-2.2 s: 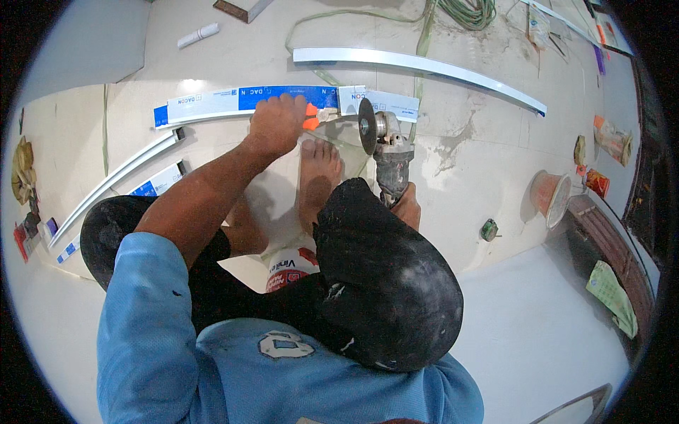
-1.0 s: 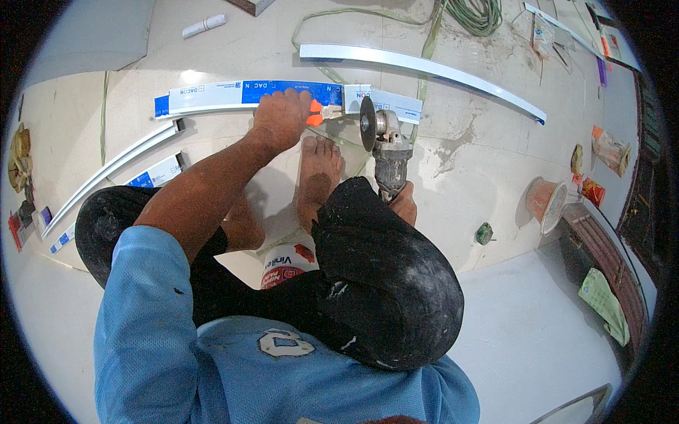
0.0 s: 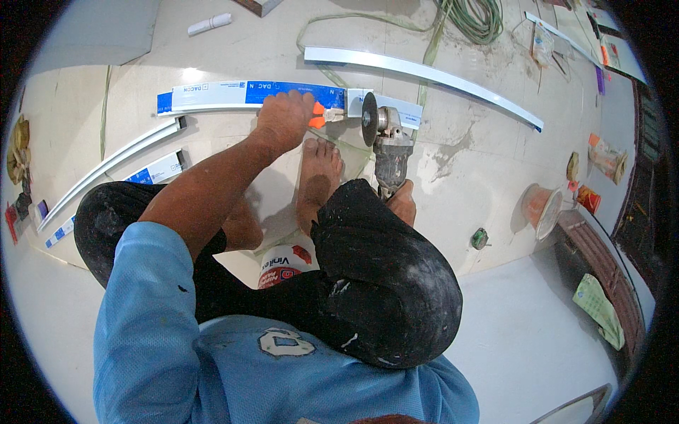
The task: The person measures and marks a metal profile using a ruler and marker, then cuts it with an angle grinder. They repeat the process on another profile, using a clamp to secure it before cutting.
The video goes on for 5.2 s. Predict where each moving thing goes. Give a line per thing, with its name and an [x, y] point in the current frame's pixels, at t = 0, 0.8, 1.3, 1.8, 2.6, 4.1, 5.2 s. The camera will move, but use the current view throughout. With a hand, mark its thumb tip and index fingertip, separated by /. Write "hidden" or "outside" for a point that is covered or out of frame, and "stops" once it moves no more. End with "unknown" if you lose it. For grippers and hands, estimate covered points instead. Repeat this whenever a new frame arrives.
cordless angle grinder: [393, 153] [395, 145] [395, 141] [398, 136] [395, 138] [413, 131] [408, 114]
short white metal profile piece: [356, 103] [357, 103] [357, 103] [358, 104] [355, 102] [352, 101] [356, 118]
left hand: [297, 121]/[299, 107] [298, 120]/[300, 107] [298, 121]/[301, 107] [300, 121]/[301, 107] [299, 120]/[301, 106] [287, 132]/[293, 110] [293, 122]/[292, 111]
right hand: [370, 189]/[396, 187] [371, 184]/[399, 183] [372, 181]/[403, 179] [375, 177]/[405, 175] [375, 182]/[404, 179] [385, 162]/[396, 159] [380, 128]/[384, 123]

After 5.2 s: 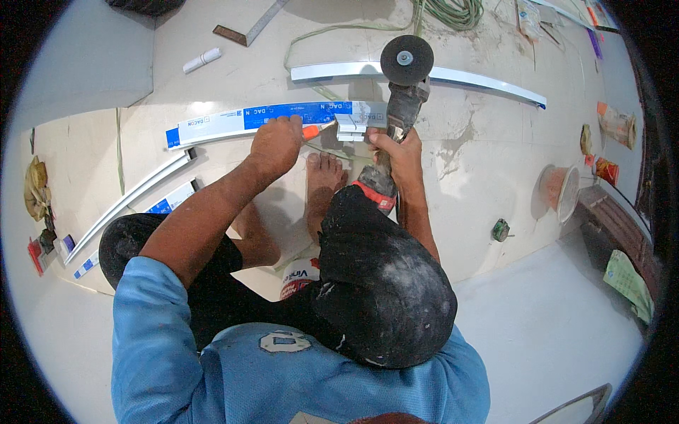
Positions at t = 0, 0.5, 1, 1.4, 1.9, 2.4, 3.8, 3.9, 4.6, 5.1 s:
cordless angle grinder: [400, 114] [387, 107] [385, 105] [380, 103] [378, 104] [376, 103] [390, 161] [389, 160] [388, 158] [388, 154]
orange-handled pliers: [312, 131] [303, 129] [293, 133] [291, 139] [301, 139] [300, 144] [303, 131] stops
short white metal profile piece: [351, 127] [348, 121] [344, 125] [340, 127] [339, 127] [338, 126] [338, 112] stops
left hand: [293, 140]/[290, 130] [287, 143]/[287, 130] [272, 152]/[273, 140] [271, 159]/[273, 141] [285, 161]/[286, 141] [286, 167]/[289, 146] [294, 144]/[286, 139] stops
right hand: [374, 134]/[378, 128] [362, 124]/[376, 120] [357, 121]/[371, 118] [351, 116]/[366, 115] [350, 116]/[366, 117] [350, 114]/[364, 117] [375, 200]/[400, 189] [374, 199]/[400, 187] [377, 196]/[401, 183] [375, 193]/[401, 180]

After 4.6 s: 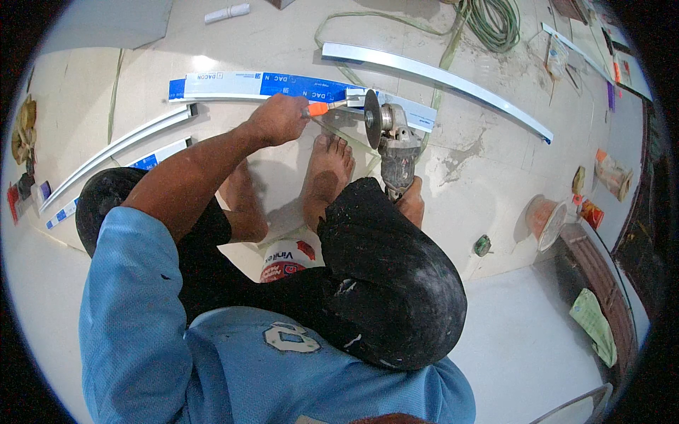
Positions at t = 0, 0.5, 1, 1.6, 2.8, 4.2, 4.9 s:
cordless angle grinder: [398, 154] [398, 151] [403, 157] [398, 157] [396, 156] [397, 152] [399, 138]
short white metal profile piece: [356, 98] [357, 97] [360, 100] [360, 100] [359, 100] [359, 100] [359, 115]
right hand: [379, 190]/[405, 181] [377, 186]/[406, 178] [381, 189]/[406, 183] [383, 183]/[399, 179] [327, 147]/[335, 140] [383, 182]/[406, 175] [374, 178]/[405, 169]

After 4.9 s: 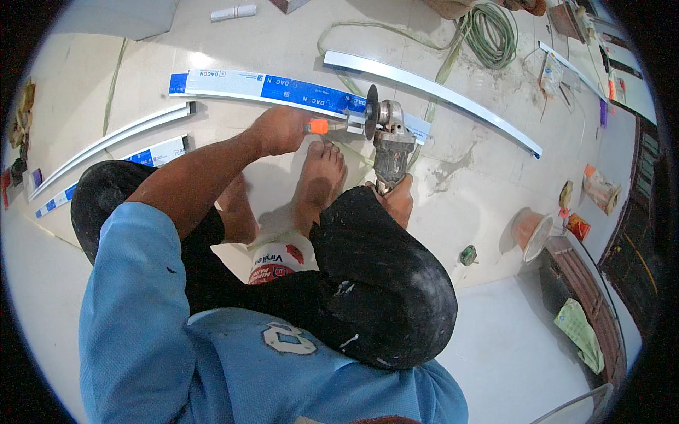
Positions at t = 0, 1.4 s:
orange-handled pliers: [319, 126] [324, 112]
short white metal profile piece: [355, 123] [359, 104]

